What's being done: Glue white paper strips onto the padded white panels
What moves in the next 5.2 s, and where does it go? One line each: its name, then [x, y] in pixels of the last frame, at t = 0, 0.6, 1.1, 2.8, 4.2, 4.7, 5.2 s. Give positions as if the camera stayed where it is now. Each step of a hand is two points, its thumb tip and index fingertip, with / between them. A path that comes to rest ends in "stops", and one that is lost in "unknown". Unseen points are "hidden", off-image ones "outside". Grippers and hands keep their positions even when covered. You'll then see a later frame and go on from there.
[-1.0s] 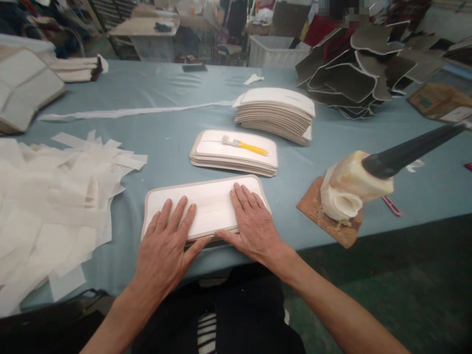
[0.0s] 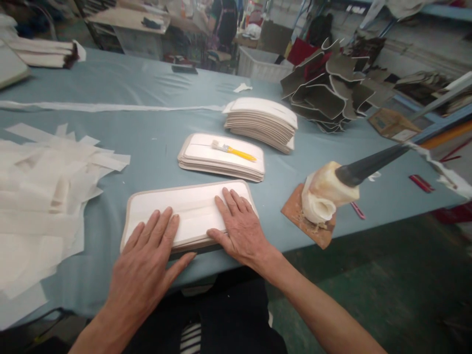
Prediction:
stack of padded white panels: [190, 215] [190, 215] [190, 215] [190, 215] [199, 225] [185, 222] [190, 214]
left hand: [192, 251]/[181, 216] [186, 251]/[170, 214] [202, 243]/[192, 210] unknown
right hand: [205, 231]/[215, 198] [186, 241]/[204, 200] [192, 239]/[210, 200] [237, 222]/[248, 194] [251, 218]/[256, 208] [257, 216]/[253, 204] [255, 155]/[256, 150]

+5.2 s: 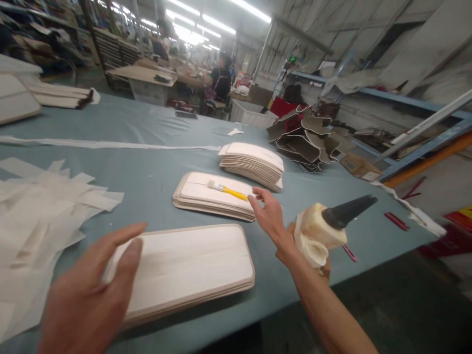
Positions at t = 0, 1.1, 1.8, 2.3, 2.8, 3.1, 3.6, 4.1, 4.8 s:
yellow-handled glue brush: [229, 191] [222, 180] [207, 177] [249, 184] [270, 188] [257, 185] [251, 176] [280, 205] [289, 204]
right hand: [249, 198]/[250, 192] [225, 170]/[226, 178] [210, 169]/[208, 177] [252, 177]/[251, 184] [273, 181]/[272, 189] [256, 177]/[256, 185] [258, 162]/[255, 173] [291, 198]/[283, 203] [302, 203]/[296, 208]

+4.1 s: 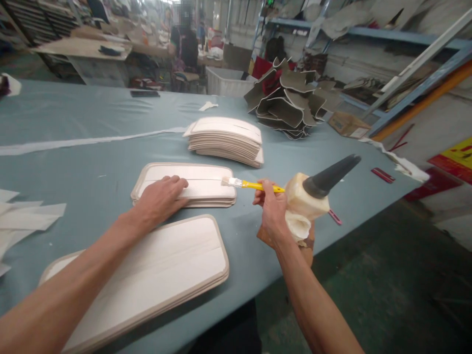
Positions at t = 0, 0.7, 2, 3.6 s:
yellow-handled glue brush: [253, 186] [264, 183] [207, 182] [207, 182]
padded white panel: [188, 181] [183, 176] [146, 230] [138, 273]
left hand: [184, 197]/[185, 191] [158, 186]/[161, 191] [99, 269]/[108, 280] unknown
right hand: [263, 177]/[258, 183] [276, 180]/[272, 186] [200, 250]/[220, 264] [123, 348]/[128, 279]

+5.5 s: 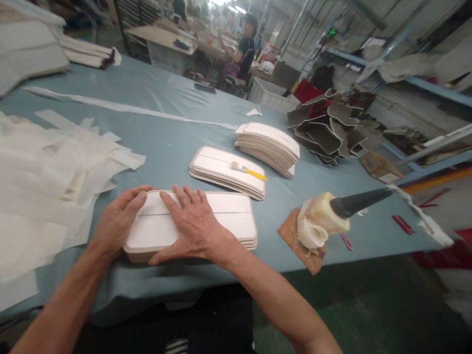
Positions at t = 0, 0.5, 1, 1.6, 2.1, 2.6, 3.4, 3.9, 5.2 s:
white paper strip: hidden hidden hidden hidden hidden hidden [101, 165] [102, 143] [159, 295]
right hand: [143, 269]/[158, 193] [152, 337]/[173, 302] [202, 278]/[218, 272] [208, 264]/[211, 277] unknown

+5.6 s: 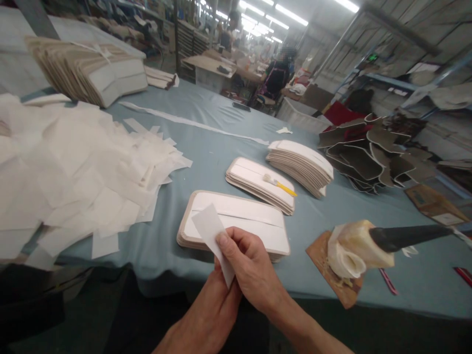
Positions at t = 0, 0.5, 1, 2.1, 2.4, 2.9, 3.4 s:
white paper strip: [225, 261] [236, 226] [232, 221] [233, 224] [233, 225] [233, 222] [235, 220]
left hand: [242, 278]/[253, 265] [202, 254]/[211, 245] [197, 237]/[202, 232] [194, 241]/[200, 237] [192, 240]/[197, 234] [204, 240]/[200, 212] [203, 241]/[202, 208]
right hand: [214, 231]/[216, 255] [215, 210]/[226, 221] [215, 207]/[224, 217] [213, 209]/[220, 220] [213, 210]/[221, 222] [210, 209]/[218, 221] [228, 211]/[236, 220]

